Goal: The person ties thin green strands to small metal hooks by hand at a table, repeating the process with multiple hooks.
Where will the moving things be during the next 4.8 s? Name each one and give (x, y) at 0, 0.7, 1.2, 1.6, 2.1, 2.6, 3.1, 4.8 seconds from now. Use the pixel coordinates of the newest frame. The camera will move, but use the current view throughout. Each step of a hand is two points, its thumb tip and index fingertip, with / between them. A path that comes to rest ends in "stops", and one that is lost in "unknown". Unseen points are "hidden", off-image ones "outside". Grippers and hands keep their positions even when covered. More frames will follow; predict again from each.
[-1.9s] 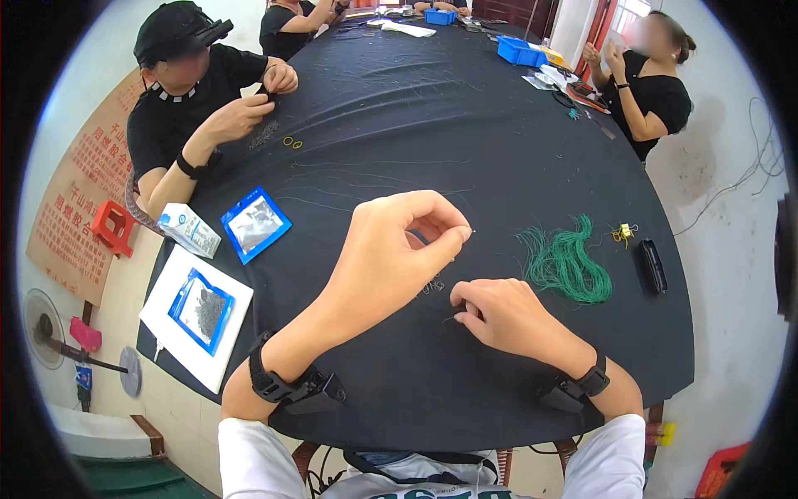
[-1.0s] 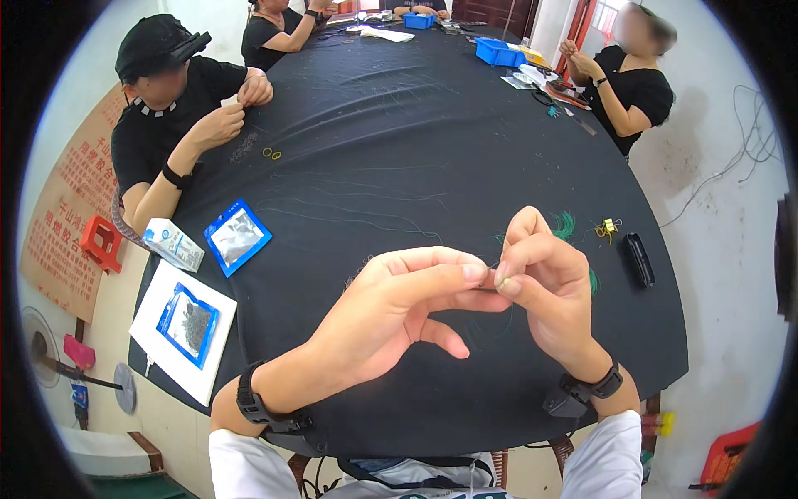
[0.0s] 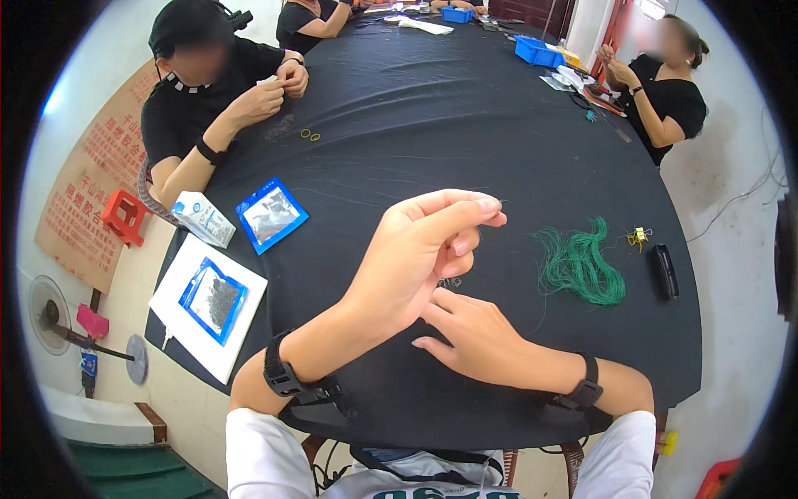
thin green strand: (501, 207) (548, 265) (541, 256) (536, 246) (530, 245) (541, 271) (542, 272) (497, 248)
small metal hook: (500, 203) (525, 235) (533, 247) (534, 251) (520, 239) (530, 252) (532, 254) (508, 217)
left hand: (479, 203)/(494, 210) (497, 226)/(522, 235) (508, 246)/(525, 252) (510, 242)/(529, 245) (500, 227)/(511, 235) (509, 239)/(520, 252) (509, 243)/(521, 259) (488, 200)/(486, 242)
right hand: (421, 343)/(420, 319) (538, 274)/(547, 253) (547, 256)/(549, 250) (548, 238)/(546, 234) (540, 246)/(548, 236) (532, 264)/(545, 250) (530, 266)/(545, 251) (496, 282)/(489, 268)

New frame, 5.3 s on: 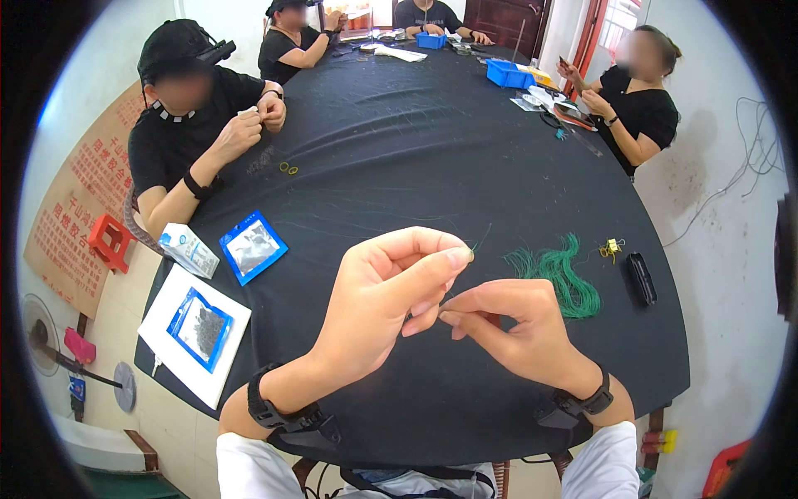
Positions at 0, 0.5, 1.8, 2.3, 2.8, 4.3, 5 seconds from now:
thin green strand: (456, 277) (492, 267) (493, 291) (495, 294) (498, 287) (503, 306) (502, 321)
small metal hook: (471, 252) (489, 277) (490, 286) (491, 287) (488, 289) hidden (500, 313)
left hand: (451, 247)/(458, 264) (461, 283)/(464, 274) (462, 286)/(472, 277) (462, 287)/(473, 279) (460, 295)/(468, 282) (468, 300)/(485, 292) (477, 313)/(484, 302)
right hand: (455, 315)/(447, 310) (514, 275)/(511, 237) (504, 292)/(493, 288) (508, 293)/(496, 290) (513, 276)/(508, 272) (528, 307)/(522, 277) (497, 303)/(491, 293)

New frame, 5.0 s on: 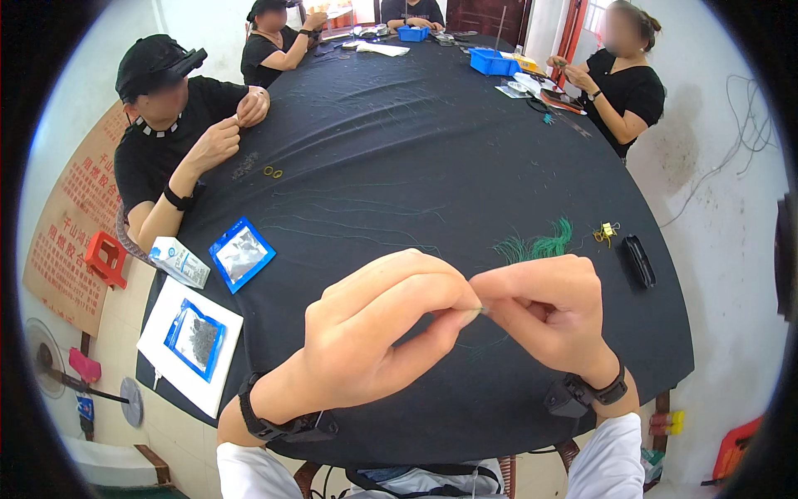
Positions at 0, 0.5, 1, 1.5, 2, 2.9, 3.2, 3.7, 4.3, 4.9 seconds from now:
thin green strand: (486, 317) (473, 296) (475, 297) (490, 319) (493, 319) (482, 320) (482, 299) (491, 298) (479, 284) (478, 286)
small metal hook: (483, 309) hidden hidden hidden hidden hidden hidden (481, 301) (469, 285) (469, 282)
left hand: (459, 310)/(464, 298) (442, 289)/(451, 281) (440, 284)/(452, 274) (465, 323)/(475, 313) (464, 324)/(480, 313) (452, 311)/(465, 306) (446, 295)/(458, 292) (452, 296)/(462, 288) (441, 288)/(444, 279) (444, 289)/(447, 280)
right hand: (481, 297)/(474, 288) (484, 322)/(475, 301) (507, 320)/(494, 288) (500, 297)/(497, 275) (505, 295)/(501, 272) (482, 329)/(473, 315) (485, 330)/(481, 313) (504, 283)/(501, 271) (499, 280)/(494, 271) (496, 292)/(494, 278)

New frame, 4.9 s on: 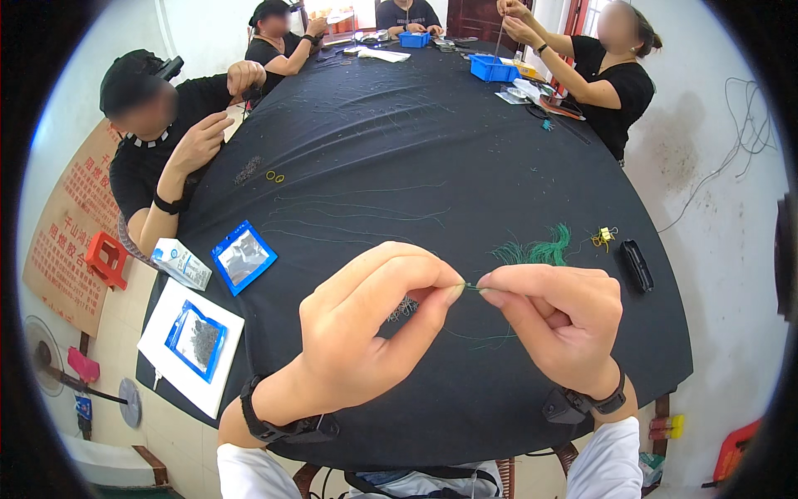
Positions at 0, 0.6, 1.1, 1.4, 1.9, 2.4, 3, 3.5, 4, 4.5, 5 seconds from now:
thin green strand: (475, 288) (466, 276) (458, 273) (463, 295) (476, 297) (471, 290) (449, 266) (454, 276) (476, 297) (467, 303) (474, 294)
small metal hook: (466, 284) (450, 266) (455, 269) (462, 279) hidden hidden (444, 257) (453, 265) hidden hidden hidden
left hand: (442, 292)/(445, 282) (423, 274)/(431, 263) (427, 277)/(434, 265) (434, 282)/(441, 273) (452, 285)/(461, 277) (447, 286)/(452, 277) (418, 265)/(421, 253) (427, 268)/(438, 259) (450, 306)/(463, 300) (441, 294)/(449, 290) (443, 286)/(453, 279)
right hand: (493, 294)/(491, 281) (487, 308)/(492, 296) (475, 287)/(471, 281) (476, 297)/(474, 284) (485, 285)/(477, 286) (482, 283)/(471, 283) (468, 298)/(462, 286) (469, 309)/(465, 293) (487, 280)/(486, 265) (465, 317)/(452, 296) (502, 321)/(492, 296)

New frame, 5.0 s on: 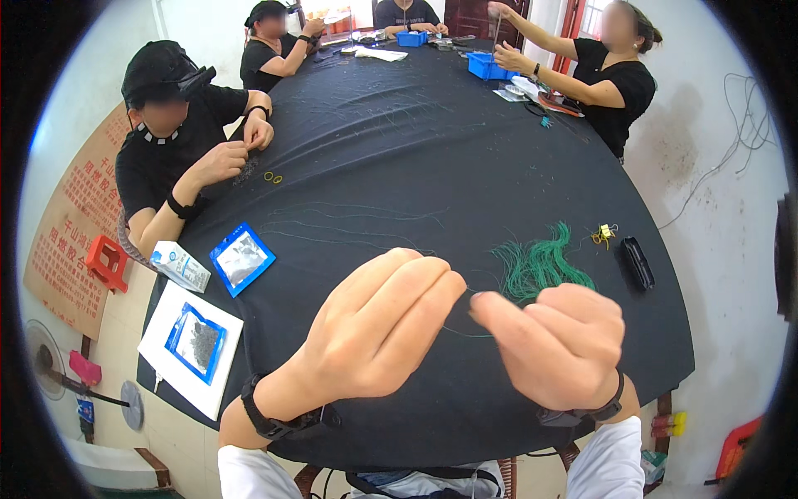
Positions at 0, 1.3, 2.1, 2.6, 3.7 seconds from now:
thin green strand: (471, 294) (473, 287) (490, 313) (474, 305) (470, 315)
left hand: (440, 286)/(449, 279) (440, 285)/(449, 276) (455, 310)/(467, 298) (439, 298)/(453, 290) (442, 307)/(457, 298)
right hand: (501, 321)/(489, 296) (479, 323)/(468, 302) (490, 289)/(483, 276) (477, 309)/(465, 293) (474, 306)/(464, 298)

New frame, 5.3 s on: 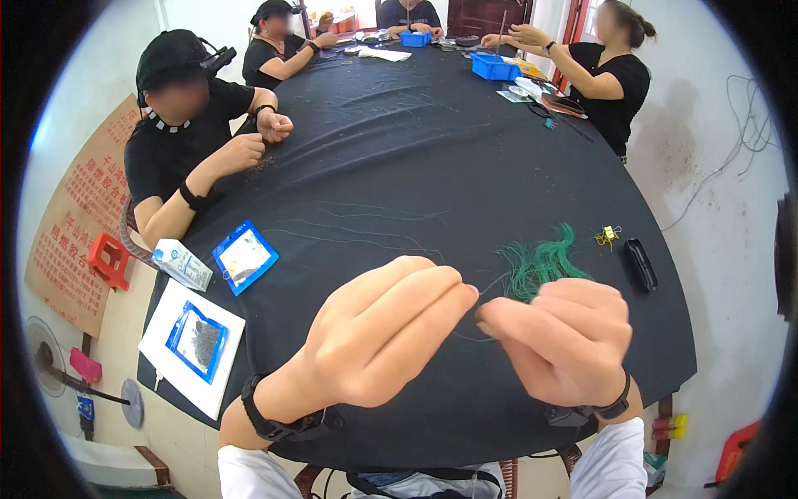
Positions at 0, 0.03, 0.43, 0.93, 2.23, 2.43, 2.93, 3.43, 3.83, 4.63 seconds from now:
thin green strand: (483, 297) (486, 297) (488, 309) (479, 303) (482, 284) (486, 266) (465, 275) (469, 273) (468, 268) (465, 276)
small metal hook: hidden hidden hidden hidden (478, 283) (466, 274) (465, 273) (465, 272) (462, 267) hidden
left hand: (443, 298)/(459, 286) (444, 300)/(460, 288) (456, 318)/(473, 306) (448, 298)/(462, 286) (457, 292)/(461, 275) (442, 276)/(448, 267) (438, 271)/(445, 264) (441, 273)/(448, 268) (451, 274)/(457, 252) (458, 290)/(455, 268)
right hand: (495, 326)/(487, 309) (500, 326)/(494, 307) (496, 291)/(492, 277) (479, 310)/(472, 296) (468, 280)/(454, 287) (504, 235)/(488, 238) (473, 282)/(473, 278) (476, 276)/(471, 268) (487, 270)/(477, 267) (477, 279)/(464, 273)

